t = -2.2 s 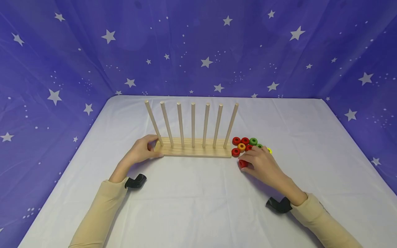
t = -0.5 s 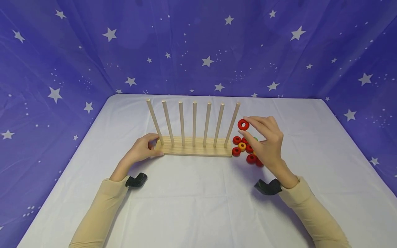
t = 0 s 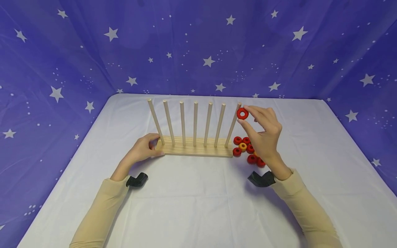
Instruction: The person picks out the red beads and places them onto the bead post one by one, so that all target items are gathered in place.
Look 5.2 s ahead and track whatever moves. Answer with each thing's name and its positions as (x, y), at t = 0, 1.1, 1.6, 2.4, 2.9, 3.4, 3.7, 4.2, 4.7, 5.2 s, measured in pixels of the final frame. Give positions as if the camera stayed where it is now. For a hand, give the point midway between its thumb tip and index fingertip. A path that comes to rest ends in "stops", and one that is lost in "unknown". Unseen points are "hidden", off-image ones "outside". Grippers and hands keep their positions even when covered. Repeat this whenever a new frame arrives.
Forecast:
red wooden bead: (243, 114) (241, 104) (240, 102) (238, 106) (236, 114) (233, 121) (231, 128) (230, 132) (229, 136) (228, 141)
right hand: (241, 113) (241, 103) (240, 101) (238, 105) (235, 114) (232, 122) (230, 129) (228, 135) (228, 140) (227, 144)

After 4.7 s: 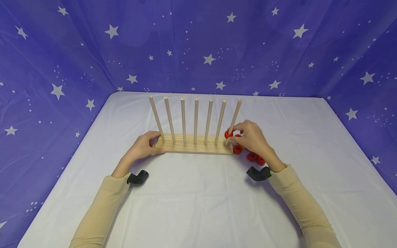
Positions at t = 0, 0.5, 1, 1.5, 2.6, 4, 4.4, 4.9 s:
red wooden bead: (229, 134) (228, 138) (226, 142) stops
red wooden bead: (237, 149) (237, 149) (237, 149) (237, 149) (237, 149) (237, 144) (239, 138) (241, 132)
right hand: (229, 138) (227, 142) (226, 144) (226, 145) (237, 148) (236, 145) (237, 140) (239, 132)

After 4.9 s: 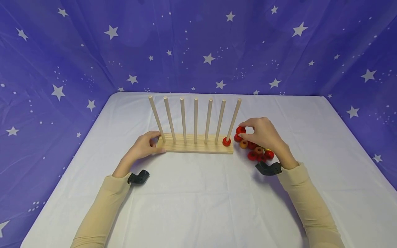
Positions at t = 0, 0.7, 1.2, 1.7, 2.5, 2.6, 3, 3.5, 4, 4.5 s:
red wooden bead: (241, 131) (244, 121) (248, 111) (248, 106) (244, 101) (243, 101) (242, 99) (240, 99) (239, 102) (237, 107)
right hand: (239, 131) (243, 120) (248, 111) (248, 105) (243, 100) (243, 99) (243, 96) (241, 98) (239, 101) (237, 106)

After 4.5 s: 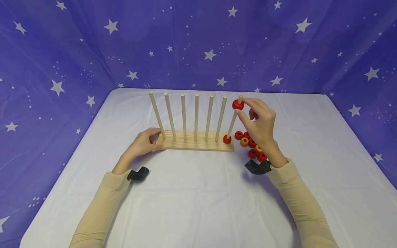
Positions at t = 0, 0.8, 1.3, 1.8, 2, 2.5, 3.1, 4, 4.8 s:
red wooden bead: (238, 105) (235, 114) (233, 120) (231, 128) (230, 131) (229, 135) stops
right hand: (238, 104) (235, 114) (232, 122) (230, 130) (230, 133) (229, 137) (228, 138) (237, 131) (237, 135)

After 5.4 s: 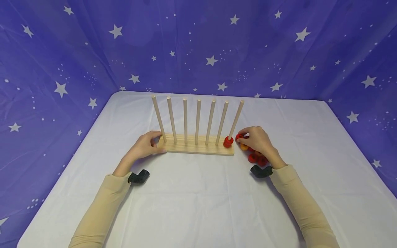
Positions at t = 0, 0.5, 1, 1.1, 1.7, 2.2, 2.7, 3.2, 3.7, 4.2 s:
red wooden bead: (239, 138) (241, 134) (242, 130) (242, 129) (242, 122) (246, 115) (252, 109) (249, 107) (246, 103) (245, 101)
right hand: (238, 137) (239, 135) (240, 130) (240, 129) (241, 122) (246, 114) (252, 109) (249, 105) (247, 102) (245, 99)

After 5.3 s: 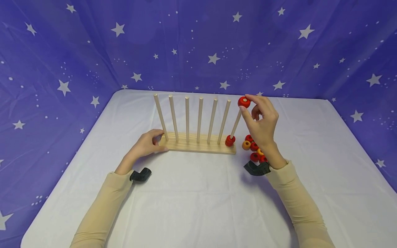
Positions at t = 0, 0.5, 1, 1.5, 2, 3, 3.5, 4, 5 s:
red wooden bead: (244, 103) (243, 105) (241, 110) (239, 116) (237, 121) (233, 131) (232, 135) stops
right hand: (244, 100) (243, 104) (241, 109) (238, 116) (236, 123) (232, 134) (231, 137) (233, 138) (249, 136)

